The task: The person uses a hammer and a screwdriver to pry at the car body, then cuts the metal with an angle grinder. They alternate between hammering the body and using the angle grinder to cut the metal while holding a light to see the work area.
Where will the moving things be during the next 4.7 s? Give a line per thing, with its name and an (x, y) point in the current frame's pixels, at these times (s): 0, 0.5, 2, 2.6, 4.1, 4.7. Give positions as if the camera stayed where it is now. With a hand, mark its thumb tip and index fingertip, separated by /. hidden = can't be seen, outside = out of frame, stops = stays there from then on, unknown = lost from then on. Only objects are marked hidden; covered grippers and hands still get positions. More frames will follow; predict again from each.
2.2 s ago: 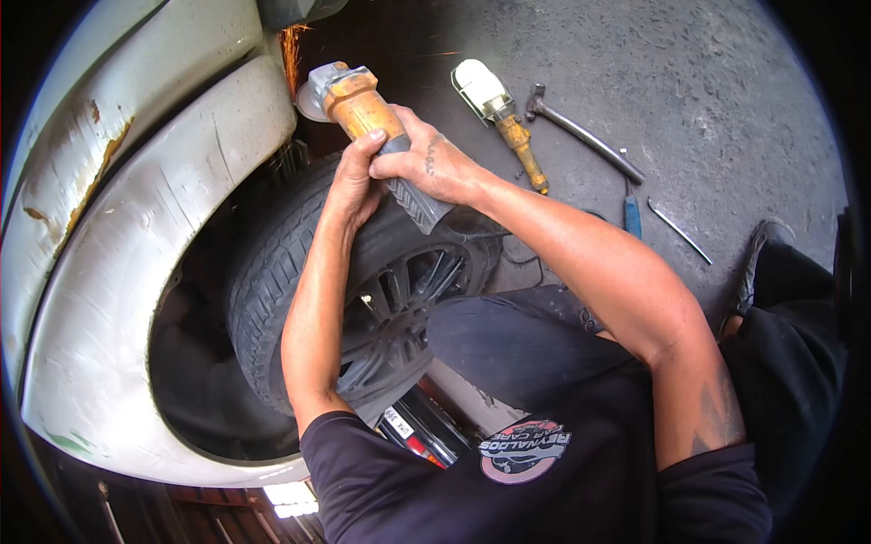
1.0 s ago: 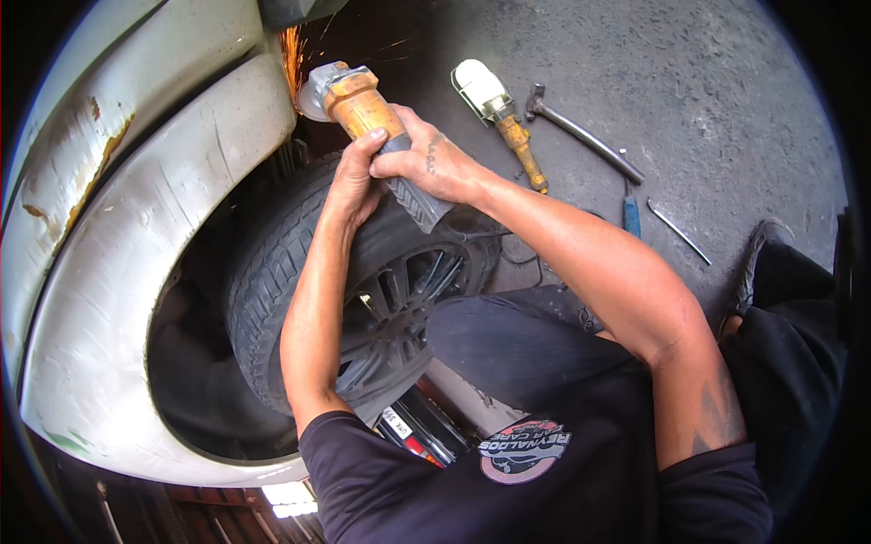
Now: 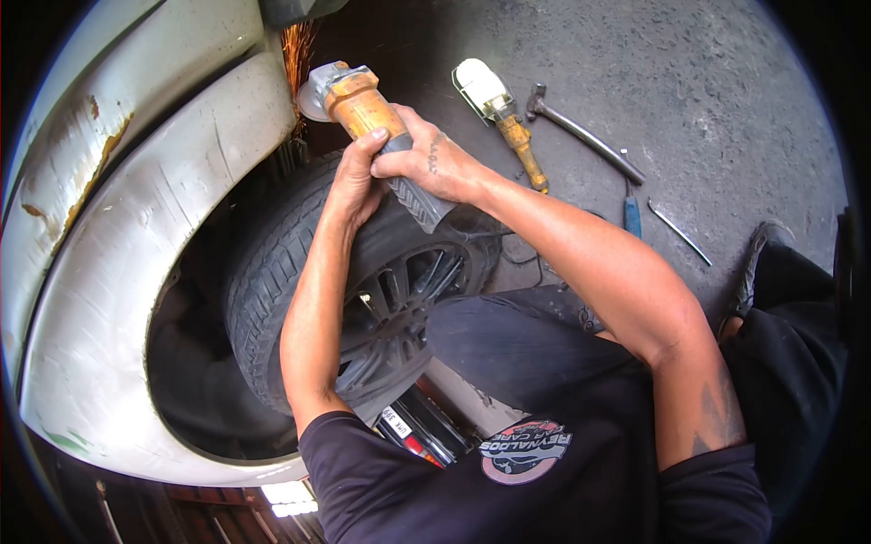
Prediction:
orange and black angle grinder: (373, 125) (383, 119) (546, 45) (598, 54) stops
metal ball-peen hammer: (582, 135) (582, 135) (582, 135) (566, 131) (428, 77) (398, 8)
left hand: (379, 127)/(398, 126) (378, 122)/(403, 126) (576, 99)/(531, 74) (661, 122)/(597, 97) (442, 71)/(436, 66) (423, 19)/(409, 6)
right hand: (378, 168)/(385, 109) (380, 159)/(387, 109) (552, 46)/(533, 61) (555, 112)/(559, 108) (541, 14)/outside (663, 28)/outside

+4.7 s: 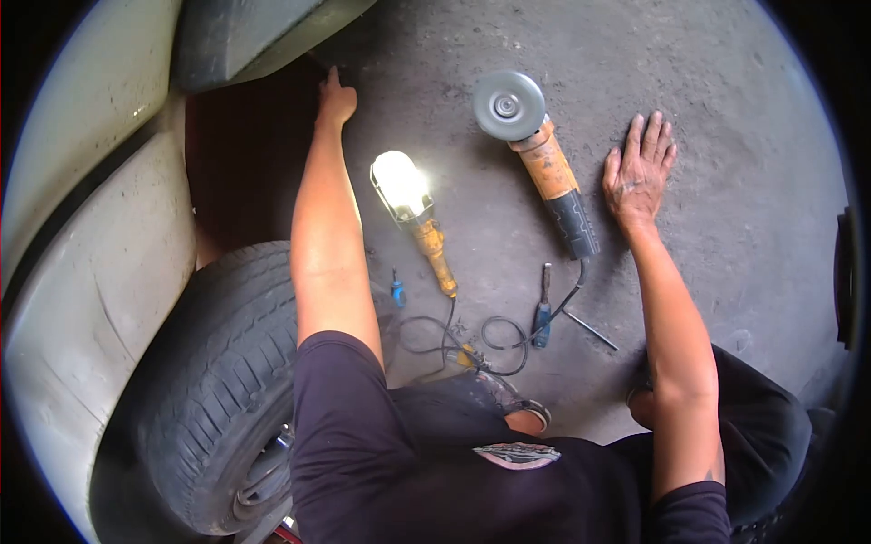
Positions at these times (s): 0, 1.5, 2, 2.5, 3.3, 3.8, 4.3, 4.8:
metal ball-peen hammer: (325, 69) (342, 360) (332, 346) (303, 367) (333, 350) (316, 376) (322, 386) (204, 526)
left hand: (346, 86)/(334, 65) (160, 297)/(187, 270) (158, 302)/(189, 273) (159, 301)/(185, 268) (157, 314)/(180, 269) (161, 300)/(180, 265) (192, 306)/(166, 290) (243, 308)/(237, 249)
right hand: (618, 147)/(641, 115) (290, 298)/(296, 255) (312, 268)/(281, 279) (276, 277)/(251, 300) (293, 261)/(268, 280) (268, 276)/(250, 302) (347, 314)/(354, 285) (222, 503)/(180, 478)

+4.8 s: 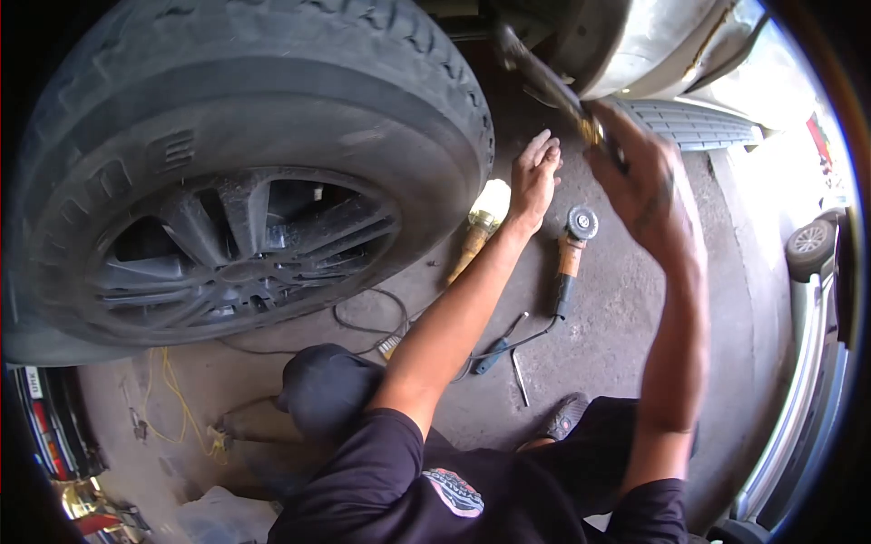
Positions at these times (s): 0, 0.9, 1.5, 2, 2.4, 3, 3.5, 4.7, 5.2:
metal ball-peen hammer: (565, 99) hidden hidden hidden (566, 38) (578, 196) (501, 175) (514, 170) (503, 195)
left hand: (555, 146)/(549, 132) (591, 143)/(554, 101) (593, 149)/(557, 105) (595, 148)/(559, 102) (595, 152)/(567, 105) (561, 124)/(536, 97) (611, 112)/(557, 85) (623, 125)/(561, 90) (620, 125)/(561, 80)
right hand: (601, 154)/(592, 107) (514, 46)/(522, 30) (510, 34)/(508, 33) (518, 40)/(512, 33) (544, 72)/(537, 67) (585, 208)/(589, 194) (549, 173)/(527, 160) (554, 166)/(535, 154) (523, 206)/(535, 189)

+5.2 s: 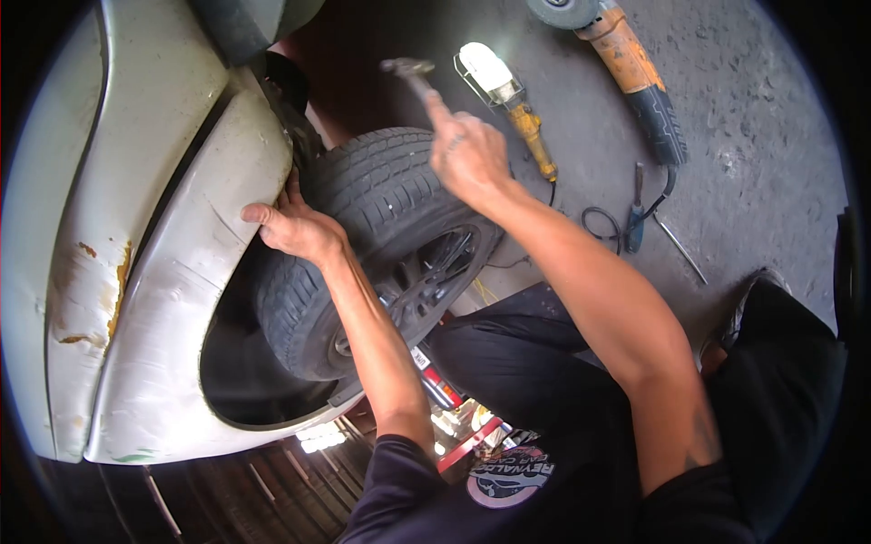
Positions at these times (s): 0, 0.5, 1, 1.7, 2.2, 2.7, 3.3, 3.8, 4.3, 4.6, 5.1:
orange and black angle grinder: (630, 68) (630, 68) (599, 58) (427, 179) (443, 164) (412, 181) (368, 186) stops
metal ball-peen hammer: (441, 118) (547, 88) (564, 102) stops
left hand: (244, 217)/(249, 176) (292, 214)/(271, 203) (574, 83)/(582, 74) (386, 163)/(428, 136) (466, 262)/(425, 219) (377, 249)/(375, 215) (343, 179)/(372, 161) stops
right hand: (442, 139)/(436, 91) (556, 118)/(543, 85) (594, 111)/(631, 83) (409, 211)/(409, 176) (417, 168)/(429, 159) (394, 203)/(407, 168) (354, 216)/(363, 180) (358, 219)/(364, 187) (357, 212)/(364, 179) stops

